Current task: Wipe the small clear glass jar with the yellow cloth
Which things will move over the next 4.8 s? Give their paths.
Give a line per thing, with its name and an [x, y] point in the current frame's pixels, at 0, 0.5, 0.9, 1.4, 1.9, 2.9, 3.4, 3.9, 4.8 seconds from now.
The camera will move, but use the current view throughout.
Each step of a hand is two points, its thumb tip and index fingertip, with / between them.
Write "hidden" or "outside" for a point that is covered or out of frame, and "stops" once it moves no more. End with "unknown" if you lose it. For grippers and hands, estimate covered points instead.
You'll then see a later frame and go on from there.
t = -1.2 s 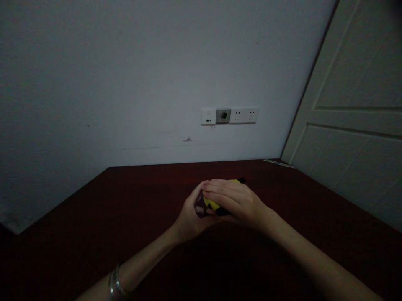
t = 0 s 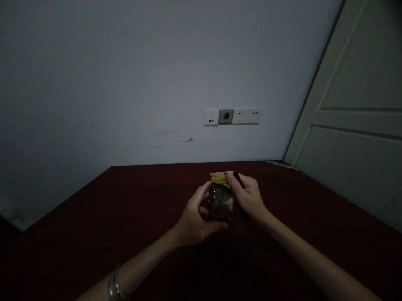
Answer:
small clear glass jar: [219, 202] [209, 201] [214, 196] [213, 198] [204, 196] [217, 206] [214, 194] [212, 187] [210, 192]
yellow cloth with black trim: [227, 181] [226, 206] [231, 186] [229, 186] [218, 199] [231, 186] [230, 184] [225, 182] [223, 183]
left hand: [230, 229]/[214, 182] [226, 220]/[213, 182] [224, 215]/[211, 182] [226, 218]/[209, 181] [219, 209]/[203, 181] [225, 227]/[214, 186] [224, 212]/[209, 181] [218, 195]/[215, 184] [222, 214]/[210, 179]
right hand: [226, 175]/[214, 177] [221, 213]/[211, 197] [231, 185]/[221, 176] [229, 188]/[219, 179] [215, 207]/[206, 191] [221, 180]/[213, 181] [224, 209]/[216, 169] [212, 203]/[215, 167] [212, 202]/[212, 169]

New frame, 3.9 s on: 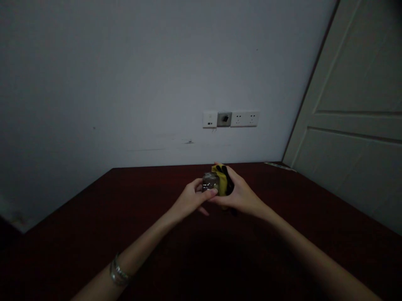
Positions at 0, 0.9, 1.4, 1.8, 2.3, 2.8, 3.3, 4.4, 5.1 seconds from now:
small clear glass jar: [210, 184] [209, 189] [208, 195] [213, 197] [209, 197] [210, 196] [212, 193] [204, 192] [204, 198]
yellow cloth with black trim: [223, 179] [221, 181] [219, 188] [223, 181] [221, 190] [222, 189] [227, 180] [219, 199] [219, 200]
left hand: [217, 191]/[213, 182] [221, 209]/[209, 177] [222, 210]/[210, 177] [222, 217]/[209, 176] [223, 214]/[210, 176] [224, 213]/[211, 177] [221, 215]/[207, 175] [222, 208]/[212, 175] [222, 209]/[214, 179]
right hand: [211, 198]/[214, 165] [210, 198]/[211, 167] [216, 195]/[207, 181] [218, 185]/[209, 177] [217, 198]/[207, 187] [217, 195]/[209, 183] [220, 180]/[212, 174] [218, 209]/[205, 193] [215, 210]/[201, 197]

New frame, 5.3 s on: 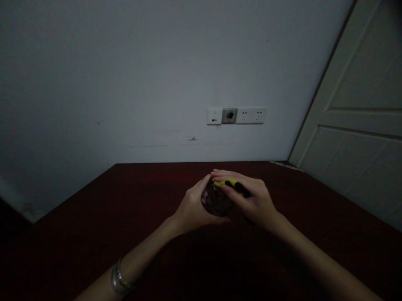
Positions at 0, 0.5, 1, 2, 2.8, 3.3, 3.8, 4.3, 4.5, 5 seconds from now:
small clear glass jar: [216, 199] [209, 188] [212, 189] [214, 196] [218, 194] [216, 193] [217, 190] [210, 187] [211, 188] [213, 186]
yellow cloth with black trim: [229, 183] [226, 207] [233, 194] [221, 188] [232, 179] [231, 184] [230, 178] [226, 187] [226, 186] [228, 184]
left hand: [230, 222]/[217, 175] [227, 212]/[218, 179] [229, 213]/[218, 178] [229, 213]/[216, 181] [232, 215]/[217, 181] [232, 215]/[219, 180] [232, 212]/[220, 181] [223, 196]/[220, 193] [221, 198]/[218, 192] [224, 210]/[216, 181]
right hand: [223, 189]/[213, 179] [221, 212]/[209, 195] [225, 200]/[218, 183] [218, 194]/[208, 181] [224, 181]/[216, 173] [225, 187]/[215, 177] [229, 176]/[220, 167] [212, 210]/[215, 168] [212, 208]/[215, 168] [213, 195]/[217, 165]

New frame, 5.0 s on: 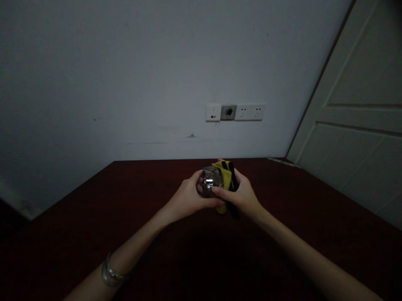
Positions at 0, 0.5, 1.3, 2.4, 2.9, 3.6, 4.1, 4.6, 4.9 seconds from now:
small clear glass jar: [212, 181] [213, 184] [219, 195] [218, 194] [217, 193] [220, 193] [213, 183] stops
yellow cloth with black trim: [227, 178] [227, 174] [233, 179] [238, 178] [237, 185] [242, 177] [234, 190] [238, 178] [239, 176]
left hand: [223, 204]/[215, 176] [224, 207]/[214, 174] [229, 220]/[219, 176] [232, 219]/[220, 179] [232, 219]/[219, 178] [232, 218]/[219, 176] [230, 207]/[214, 173] [226, 204]/[214, 173] [225, 204]/[213, 172]
right hand: [212, 190]/[216, 160] [220, 184]/[218, 157] [227, 187]/[216, 171] [224, 181]/[220, 179] [224, 190]/[219, 185] [230, 182]/[225, 180] [223, 194]/[218, 189] [226, 179]/[221, 175] [225, 177]/[220, 173]

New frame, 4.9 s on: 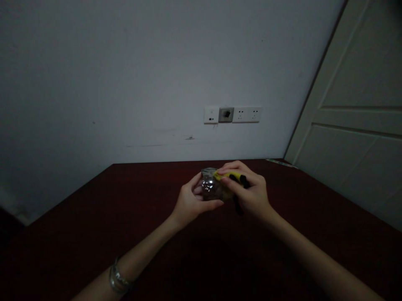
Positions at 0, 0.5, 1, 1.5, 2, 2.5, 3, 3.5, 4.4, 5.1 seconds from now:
small clear glass jar: [212, 185] [211, 183] [210, 185] [209, 191] [218, 193] [208, 182] [214, 188] [207, 183] [210, 181] [214, 190]
yellow cloth with black trim: [235, 177] [233, 180] [226, 194] [224, 196] [234, 173] [224, 189] [228, 177] [222, 182] [222, 182] [225, 179]
left hand: [223, 204]/[211, 174] [222, 201]/[210, 173] [224, 204]/[211, 176] [226, 209]/[215, 183] [231, 218]/[217, 179] [221, 200]/[211, 177] [226, 206]/[213, 180] [216, 191]/[216, 189] [220, 198]/[209, 173] [223, 210]/[212, 176]
right hand: [222, 178]/[217, 175] [222, 181]/[216, 177] [221, 196]/[212, 189] [221, 196]/[210, 194] [222, 177]/[216, 175] [216, 195]/[210, 187] [229, 171]/[216, 165] [212, 207]/[212, 164] [212, 192]/[211, 168] [224, 167]/[218, 158]

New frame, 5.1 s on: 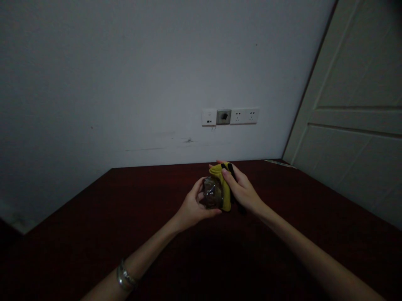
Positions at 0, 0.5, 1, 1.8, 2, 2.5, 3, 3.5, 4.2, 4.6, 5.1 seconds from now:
small clear glass jar: [212, 193] [212, 197] [208, 199] [210, 199] [210, 198] [205, 202] [202, 201] [211, 198] [213, 193] [209, 189] [209, 188]
yellow cloth with black trim: [224, 182] [221, 179] [215, 190] [217, 185] [217, 184] [213, 198] [214, 201] [219, 186] [227, 180] [226, 187] [226, 184]
right hand: [222, 170]/[216, 161] [215, 183]/[209, 172] [212, 200]/[201, 184] [212, 190]/[204, 180] [212, 188]/[204, 179] [211, 204]/[200, 193] [212, 204]/[200, 196] [215, 191]/[207, 181] [220, 180]/[213, 173] [218, 193]/[211, 181] [221, 189]/[213, 178]

